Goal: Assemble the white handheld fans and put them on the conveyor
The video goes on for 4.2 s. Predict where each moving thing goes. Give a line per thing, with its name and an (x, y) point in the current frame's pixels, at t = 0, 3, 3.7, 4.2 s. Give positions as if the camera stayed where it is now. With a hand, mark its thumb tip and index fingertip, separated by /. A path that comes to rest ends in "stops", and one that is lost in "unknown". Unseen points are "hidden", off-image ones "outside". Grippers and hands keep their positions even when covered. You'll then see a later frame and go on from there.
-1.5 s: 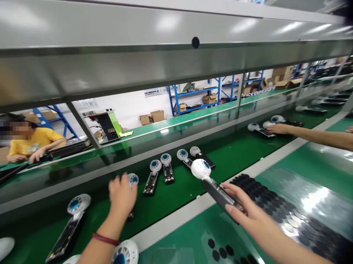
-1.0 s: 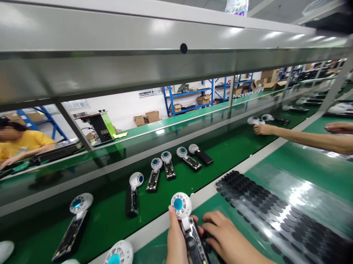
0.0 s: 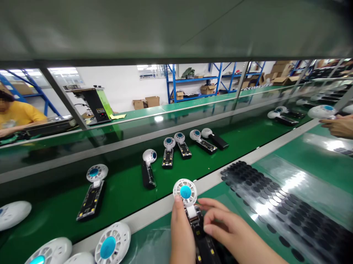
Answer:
white handheld fan with dark handle: (193, 217) (212, 145) stops
white handheld fan with dark handle: (202, 141) (230, 164) (209, 237) (211, 237)
left hand: (176, 192)/(191, 196) (204, 207)/(180, 188) (196, 210)/(203, 217) (194, 211)/(201, 209)
right hand: (207, 225)/(210, 231) (233, 186)/(229, 173) (231, 234)/(225, 232) (225, 245)/(229, 252)

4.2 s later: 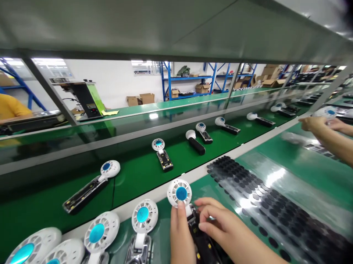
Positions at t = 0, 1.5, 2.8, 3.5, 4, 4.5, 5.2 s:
white handheld fan with dark handle: (189, 216) (194, 218) (193, 220) (198, 225) (198, 225) (237, 180) (259, 186)
white handheld fan with dark handle: (94, 186) (94, 186) (94, 186) (94, 186) (94, 186) (176, 151) (196, 165)
white handheld fan with dark handle: (162, 154) (162, 154) (162, 154) (162, 154) (162, 154) (162, 154) (217, 132)
left hand: (179, 199)/(187, 199) (184, 199)/(191, 199) (183, 198)/(193, 202) (187, 200)/(192, 197) (188, 200)/(190, 196) (178, 169)/(174, 162) (197, 167)/(197, 177)
right hand: (204, 226)/(206, 232) (205, 231)/(196, 216) (207, 231)/(197, 237) (199, 235)/(193, 221) (206, 257)/(190, 211) (240, 196)/(237, 172) (221, 141)/(221, 138)

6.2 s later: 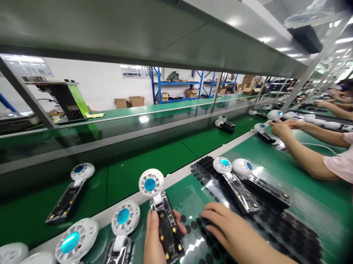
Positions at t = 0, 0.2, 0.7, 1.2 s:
left hand: (155, 206)/(168, 207) (155, 209)/(165, 207) (157, 207)/(163, 207) (159, 209)/(163, 200)
right hand: (211, 224)/(199, 219) (193, 220)/(184, 222) (190, 221)/(189, 225) (179, 208)/(180, 215)

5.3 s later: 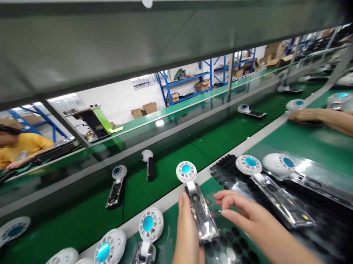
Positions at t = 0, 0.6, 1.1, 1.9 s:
white handheld fan with dark handle: (195, 199) (210, 217) stops
left hand: (186, 189)/(194, 189) (197, 212)/(198, 200) (199, 212)/(200, 201) (197, 213)/(198, 203)
right hand: (220, 213)/(227, 222) (215, 217)/(219, 226) (218, 221)/(219, 227) (218, 222)/(216, 227)

